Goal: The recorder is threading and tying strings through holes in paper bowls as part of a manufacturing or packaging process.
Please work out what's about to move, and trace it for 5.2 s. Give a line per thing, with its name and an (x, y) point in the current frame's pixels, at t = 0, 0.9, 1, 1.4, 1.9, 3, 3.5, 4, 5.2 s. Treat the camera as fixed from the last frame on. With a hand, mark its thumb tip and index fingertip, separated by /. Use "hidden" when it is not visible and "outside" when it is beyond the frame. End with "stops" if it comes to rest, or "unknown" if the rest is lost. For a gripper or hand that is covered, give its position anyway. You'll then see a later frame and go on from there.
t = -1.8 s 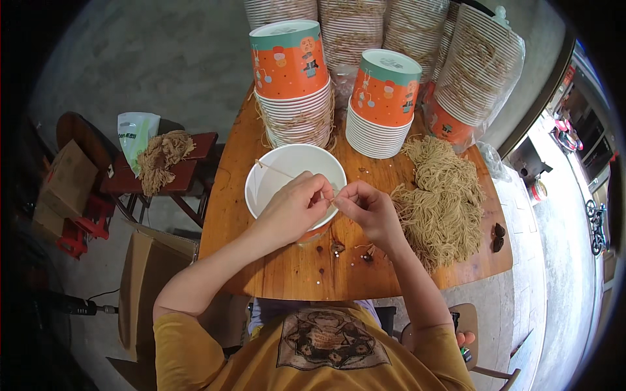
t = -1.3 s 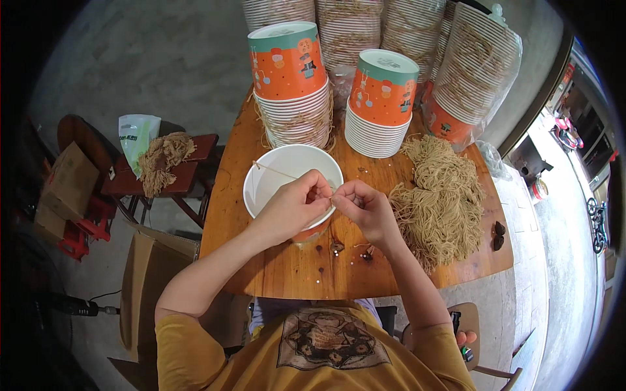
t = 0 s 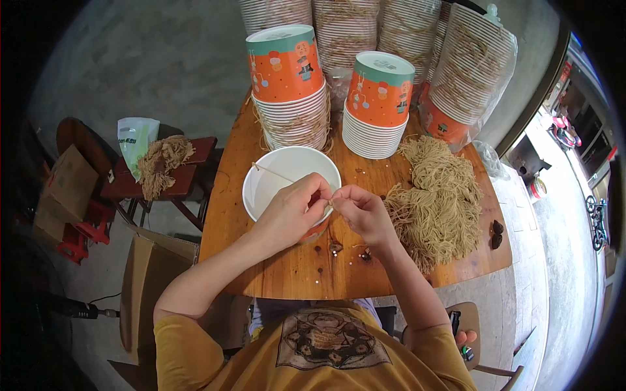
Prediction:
tan string: (286, 178) (280, 178) (282, 178) (283, 178) (288, 178) (294, 178) (294, 177) (303, 175) (300, 167)
left hand: (324, 203)/(321, 197) (333, 197)/(330, 197) (335, 197)/(332, 195) (333, 205)/(332, 193) (334, 202)/(332, 193) (318, 200)/(319, 194) (321, 199)/(320, 198) (322, 200)/(319, 197) (309, 223)/(316, 205)
right hand: (335, 201)/(332, 204) (333, 203)/(335, 200) (334, 203)/(336, 201) (336, 201)/(337, 201) (340, 200)/(339, 199) (333, 213)/(337, 191) (334, 210)/(338, 197) (342, 209)/(347, 201) (340, 196)/(332, 195)

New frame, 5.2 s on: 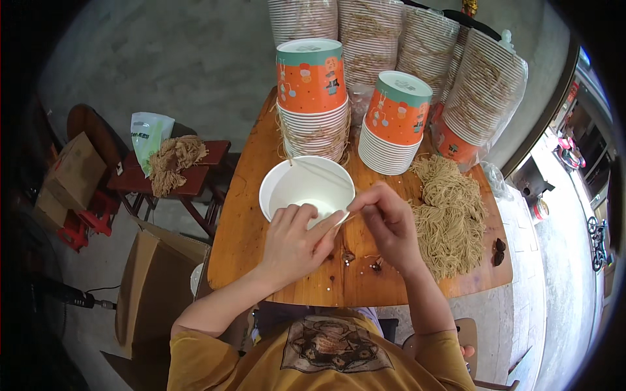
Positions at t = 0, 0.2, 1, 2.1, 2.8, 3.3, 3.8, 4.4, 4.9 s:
orange and teal paper bowl: (307, 197) (309, 198) (312, 37) (314, 74) stops
orange and teal paper bowl: (397, 108) (397, 108) (397, 108) (398, 108) (402, 67) (304, 192) stops
tan string: hidden hidden hidden hidden hidden hidden (342, 231) (345, 253) (336, 259)
left hand: (329, 232)/(338, 215) (314, 225)/(320, 217) (302, 40)/(276, 20) (284, 130)/(270, 110) (320, 129)/(324, 108) (314, 209)/(308, 197) (316, 231)/(332, 199) (320, 261)/(327, 266) (333, 261)/(320, 264)
right hand: (363, 208)/(356, 206) (364, 194)/(358, 185) (350, 67)/(346, 75) (387, 92)/(397, 82) (457, 66)/(459, 45) (400, 227)/(405, 222) (342, 244)/(341, 244) (369, 250)/(368, 253) (341, 257)/(337, 260)

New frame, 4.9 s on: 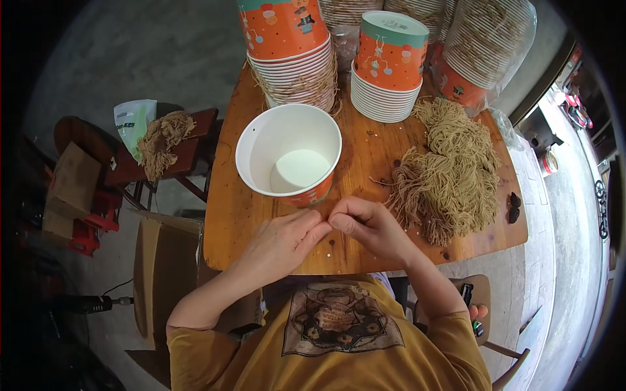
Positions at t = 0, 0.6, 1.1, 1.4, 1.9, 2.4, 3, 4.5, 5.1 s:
tan string: (330, 223) (329, 220) (330, 216) (344, 187) (327, 174) (327, 174) (332, 171) (349, 149) (354, 149)
left hand: (326, 226)/(313, 230) (317, 226)/(323, 208) (324, 218)/(322, 212) (319, 189)/(313, 173) (316, 183)/(319, 165) (315, 175)/(320, 161) (314, 150)/(313, 155) (343, 149)/(346, 154) (345, 151)/(348, 155)
right hand: (335, 221)/(332, 224) (336, 219)/(336, 217) (336, 216)/(338, 216) (343, 192)/(346, 193) (330, 179)/(336, 178) (329, 177)/(334, 175) (336, 178)/(340, 177) (349, 163)/(352, 164) (351, 162)/(352, 165)

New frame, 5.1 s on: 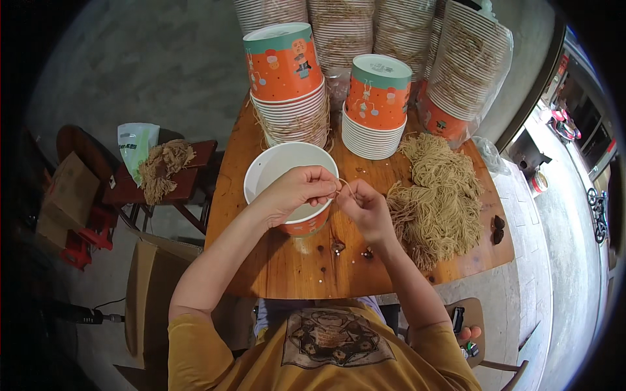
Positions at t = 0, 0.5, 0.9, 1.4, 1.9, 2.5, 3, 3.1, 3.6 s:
tan string: (342, 185) (333, 183) (330, 178) (341, 175) (347, 183) (330, 193) (340, 192) stops
left hand: (334, 186)/(337, 190) (327, 182)/(329, 182) (331, 178)/(333, 179) (338, 185)/(340, 189) (340, 185)/(340, 189) (329, 193)/(338, 189) (333, 190)/(334, 187) (333, 190)/(333, 185) (329, 201)/(332, 186)
right hand: (339, 196)/(340, 199) (342, 183)/(337, 189) (335, 180)/(335, 175) (345, 173)/(345, 177) (339, 201)/(339, 203) (324, 208)/(330, 205) (354, 188)/(352, 189) (344, 192)/(347, 191) (335, 196)/(341, 194)

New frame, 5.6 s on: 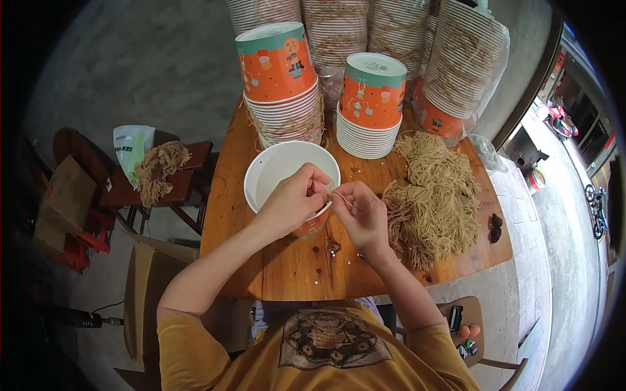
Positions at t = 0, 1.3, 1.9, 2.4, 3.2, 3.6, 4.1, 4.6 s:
left hand: (322, 196)/(323, 188) (328, 191)/(326, 200) (332, 192)/(328, 202) (332, 198)/(331, 199) (322, 197)/(325, 200) (322, 196)/(327, 198) (326, 193)/(327, 196) (329, 189)/(322, 190)
right hand: (335, 200)/(339, 197) (346, 206)/(334, 192) (346, 187)/(339, 189) (340, 197)/(344, 196) (337, 196)/(339, 197) (343, 204)/(346, 203) (353, 198)/(355, 199) (341, 201)/(347, 194)

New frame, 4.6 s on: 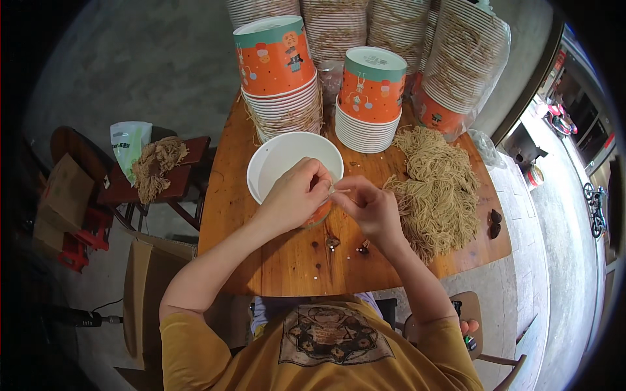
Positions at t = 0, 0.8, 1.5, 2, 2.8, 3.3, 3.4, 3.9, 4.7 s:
orange and teal paper bowl: (294, 177) (298, 177) (300, 182) (284, 181) (283, 179) (281, 181) stops
tan string: (334, 191) (330, 203) (337, 208) (339, 167) (307, 183) (311, 183) (312, 183) (311, 184) (325, 188)
left hand: (327, 183)/(321, 185) (294, 215)/(291, 206) (285, 220)/(296, 210) (245, 172)/(248, 174) (305, 212)/(307, 197) (292, 216)/(309, 189) (291, 217)/(309, 188) (291, 216)/(309, 190) (307, 181)/(304, 185)
right hand: (340, 196)/(346, 188) (352, 193)/(343, 189) (361, 195)/(347, 196) (416, 171)/(408, 166) (340, 200)/(334, 198) (328, 213)/(327, 206) (327, 214)/(327, 208) (324, 212)/(326, 211) (333, 211)/(337, 207)

